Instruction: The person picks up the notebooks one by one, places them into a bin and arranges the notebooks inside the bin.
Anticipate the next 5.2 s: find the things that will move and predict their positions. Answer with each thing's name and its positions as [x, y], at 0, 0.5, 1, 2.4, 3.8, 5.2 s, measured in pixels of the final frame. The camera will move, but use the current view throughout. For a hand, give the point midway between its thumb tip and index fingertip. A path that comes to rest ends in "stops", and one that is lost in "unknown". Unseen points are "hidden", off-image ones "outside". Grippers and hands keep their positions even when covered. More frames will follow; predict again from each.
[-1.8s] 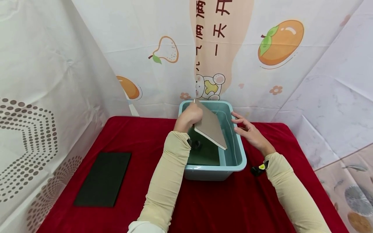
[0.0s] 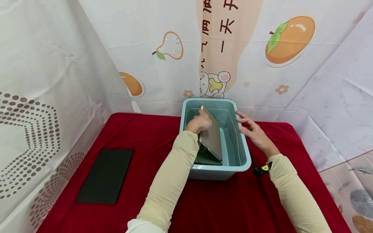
gray-brown notebook: [211, 134] [210, 136] [210, 137] hidden [206, 144] [206, 144]

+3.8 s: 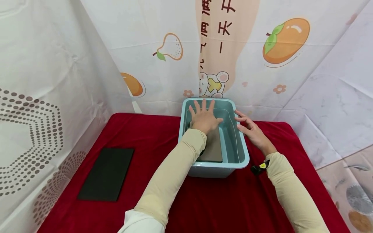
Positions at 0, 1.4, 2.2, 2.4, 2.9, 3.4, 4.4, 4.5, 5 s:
left hand: [218, 108] [214, 98] [194, 95] [188, 96] [177, 98] unknown

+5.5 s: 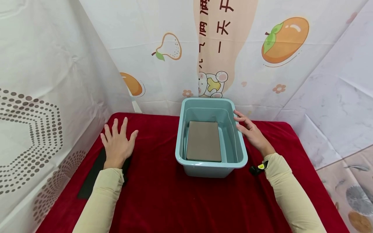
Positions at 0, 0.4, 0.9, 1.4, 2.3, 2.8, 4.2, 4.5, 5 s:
black notebook: [94, 173] [94, 173] [94, 173] [94, 173] [94, 173] [109, 174] [111, 172] stops

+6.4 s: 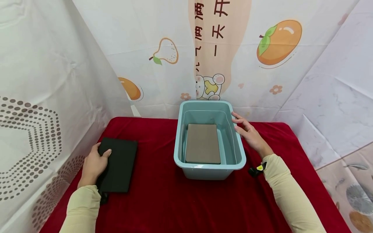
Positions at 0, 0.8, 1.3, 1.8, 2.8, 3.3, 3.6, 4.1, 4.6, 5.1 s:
black notebook: [115, 165] [118, 157] [118, 150] [122, 143] [134, 128] [140, 121] [145, 118] [156, 112] [163, 108] [172, 104]
left hand: [100, 146] [101, 138] [101, 133] [104, 127] [113, 113] [119, 106] [124, 102] [136, 95] [144, 91] [154, 88]

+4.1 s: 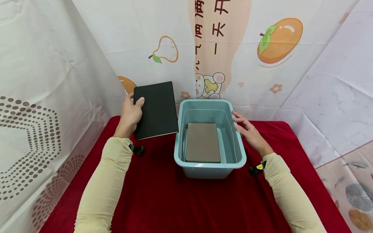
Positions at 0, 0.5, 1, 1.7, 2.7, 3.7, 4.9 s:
black notebook: [156, 111] [163, 107] [172, 103] [186, 101] [201, 104] [207, 115] [208, 125]
left hand: [135, 94] [143, 90] [153, 87] [169, 85] [182, 89] [190, 95] [192, 103]

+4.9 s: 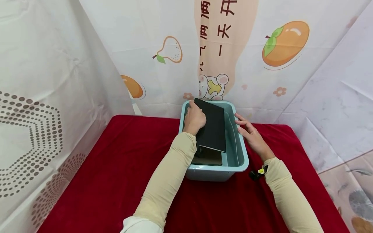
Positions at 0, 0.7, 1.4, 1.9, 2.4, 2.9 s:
black notebook: [210, 126] [209, 131] [208, 135] [207, 138] [207, 140] [208, 142]
left hand: [196, 105] [195, 110] [196, 115] [196, 120] stops

